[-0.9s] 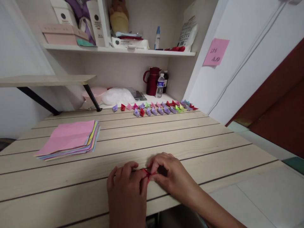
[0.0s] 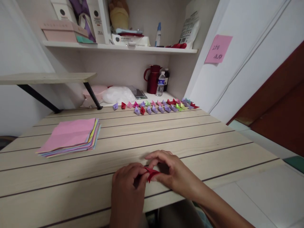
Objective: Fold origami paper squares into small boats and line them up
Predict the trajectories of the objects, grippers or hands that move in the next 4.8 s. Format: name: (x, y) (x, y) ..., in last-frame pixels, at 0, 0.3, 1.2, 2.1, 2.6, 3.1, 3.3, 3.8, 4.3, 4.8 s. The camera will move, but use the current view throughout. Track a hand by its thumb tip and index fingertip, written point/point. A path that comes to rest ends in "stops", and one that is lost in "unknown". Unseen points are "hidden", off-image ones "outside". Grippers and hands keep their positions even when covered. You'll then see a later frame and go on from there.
red origami paper boat: (151, 173) (151, 170) (151, 171) (151, 167) (150, 164) (150, 166) (149, 168) (151, 170) (144, 179) (144, 179)
left hand: (144, 174)/(147, 176) (146, 171)/(149, 172) (147, 172)/(153, 173) (145, 163)/(146, 162) (144, 169)/(145, 165) (148, 167)/(143, 173) (148, 167)/(144, 166) (147, 170)/(145, 159) (123, 180)/(125, 168) (141, 200)/(150, 182)
right hand: (150, 179)/(145, 159) (149, 172)/(152, 169) (148, 173)/(152, 173) (152, 166)/(156, 164) (152, 160)/(158, 161) (153, 164)/(158, 165) (152, 166)/(157, 165) (151, 168)/(149, 157) (146, 174)/(142, 168) (148, 173)/(144, 175)

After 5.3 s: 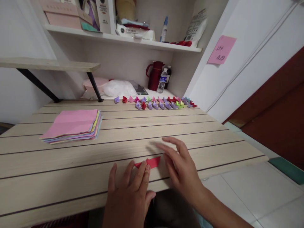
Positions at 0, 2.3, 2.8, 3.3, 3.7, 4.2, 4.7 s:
red origami paper boat: (149, 163) (148, 163) (149, 161) (149, 164) (149, 179) (162, 178) (164, 175)
right hand: (167, 157)/(156, 145) (156, 184)/(148, 168) (150, 180)/(148, 166) (153, 189)/(148, 169) (162, 196)/(151, 182) (164, 182)/(159, 182) (168, 190)/(157, 179)

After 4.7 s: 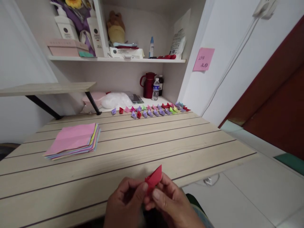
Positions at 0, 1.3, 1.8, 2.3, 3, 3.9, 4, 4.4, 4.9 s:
red origami paper boat: (153, 181) (151, 177) (148, 180) (147, 179) (146, 175) (146, 172) (145, 172) stops
right hand: (155, 194)/(148, 186) (157, 186)/(164, 162) (161, 182)/(160, 178) (159, 180)/(157, 183) (154, 176)/(154, 182) (152, 173)/(147, 169) (153, 173)/(146, 170) (151, 174)/(145, 175) (149, 171)/(148, 174)

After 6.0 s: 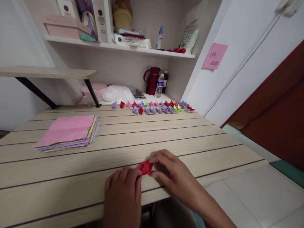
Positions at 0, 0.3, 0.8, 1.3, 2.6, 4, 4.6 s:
red origami paper boat: (145, 168) (147, 168) (148, 169) (143, 163) (145, 160) (127, 114) (128, 111)
left hand: (135, 177)/(141, 173) (137, 179)/(143, 177) (137, 179)/(143, 180) (137, 179)/(142, 170) (137, 170)/(142, 175) (123, 119)/(125, 118) (125, 114)/(126, 117)
right hand: (154, 172)/(149, 165) (160, 165)/(154, 155) (160, 163)/(157, 166) (159, 165)/(156, 152) (159, 165)/(155, 161) (144, 134)/(141, 136) (143, 133)/(140, 135)

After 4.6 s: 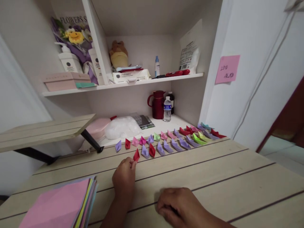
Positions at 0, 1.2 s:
left hand: (133, 163)/(134, 167) (127, 156)/(125, 157)

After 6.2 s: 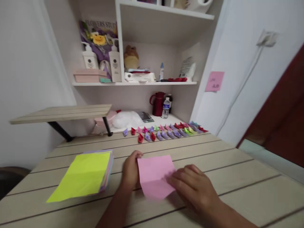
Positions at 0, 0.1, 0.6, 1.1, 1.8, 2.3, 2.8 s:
pink paper square: (157, 176) (168, 189) (170, 190) outside outside stops
left hand: (143, 154)/(139, 150) (143, 154)/(140, 150) (162, 187)/(160, 169) outside outside/(161, 195) outside outside
right hand: (176, 185)/(166, 182) (185, 198)/(176, 196) (192, 210)/(177, 190) outside outside/(200, 221) outside (202, 227)/(201, 227)

